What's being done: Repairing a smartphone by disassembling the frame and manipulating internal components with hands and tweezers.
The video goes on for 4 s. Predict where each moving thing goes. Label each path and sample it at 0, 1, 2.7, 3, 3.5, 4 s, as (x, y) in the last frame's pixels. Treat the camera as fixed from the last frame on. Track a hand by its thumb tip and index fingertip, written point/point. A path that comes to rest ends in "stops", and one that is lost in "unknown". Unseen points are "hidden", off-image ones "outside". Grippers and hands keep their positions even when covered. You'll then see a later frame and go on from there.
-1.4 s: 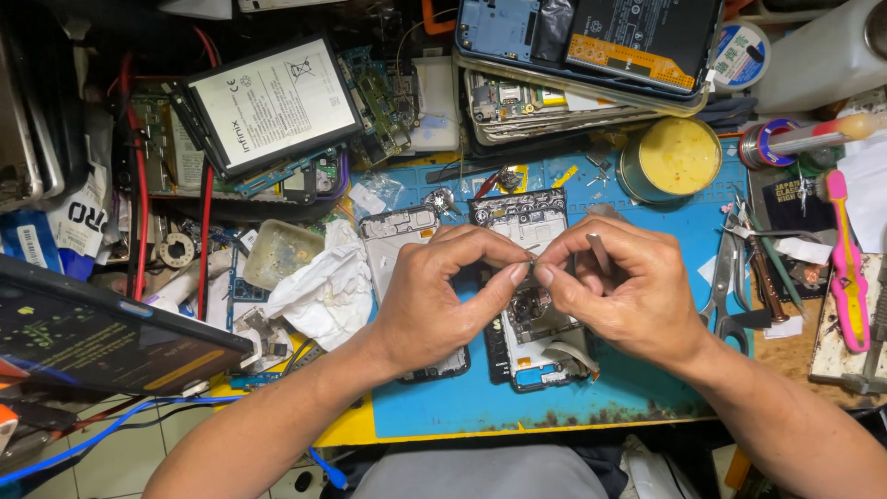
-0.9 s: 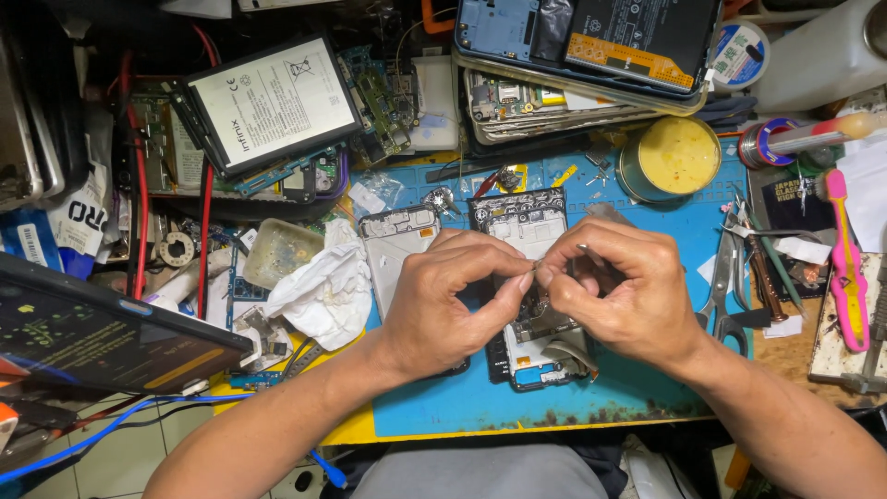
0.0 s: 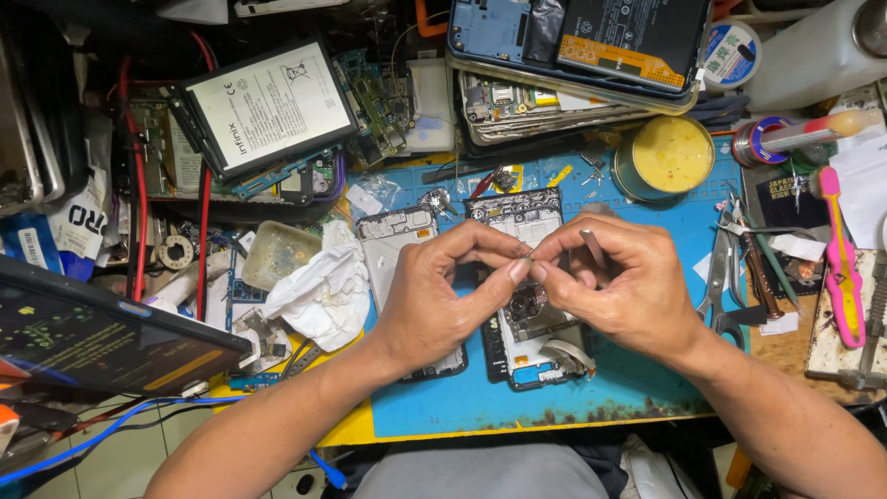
small phone component: (531, 259) (518, 255) (419, 234) (461, 247) (475, 253) (449, 248)
metal tweezers: (595, 251) (605, 234) (602, 252) stops
white packet with bubble wrap: (862, 184) (862, 184) (862, 184) outside outside outside
left hand: (522, 267)/(520, 258) (512, 255)/(514, 254) (419, 221)/(421, 232) (458, 237)/(459, 235) (471, 243)/(470, 237) (445, 240)/(449, 240)
right hand: (534, 268)/(538, 263) (557, 245)/(549, 240) outside outside outside (836, 286)/outside

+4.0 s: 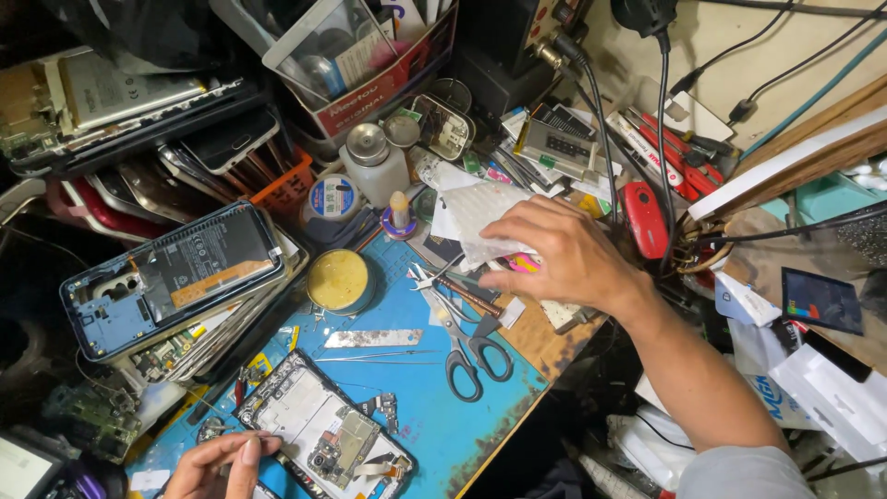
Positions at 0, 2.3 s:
white packet with bubble wrap: (478, 219) (554, 165)
right hand: (481, 285)/(485, 237) (886, 275)/(872, 257)

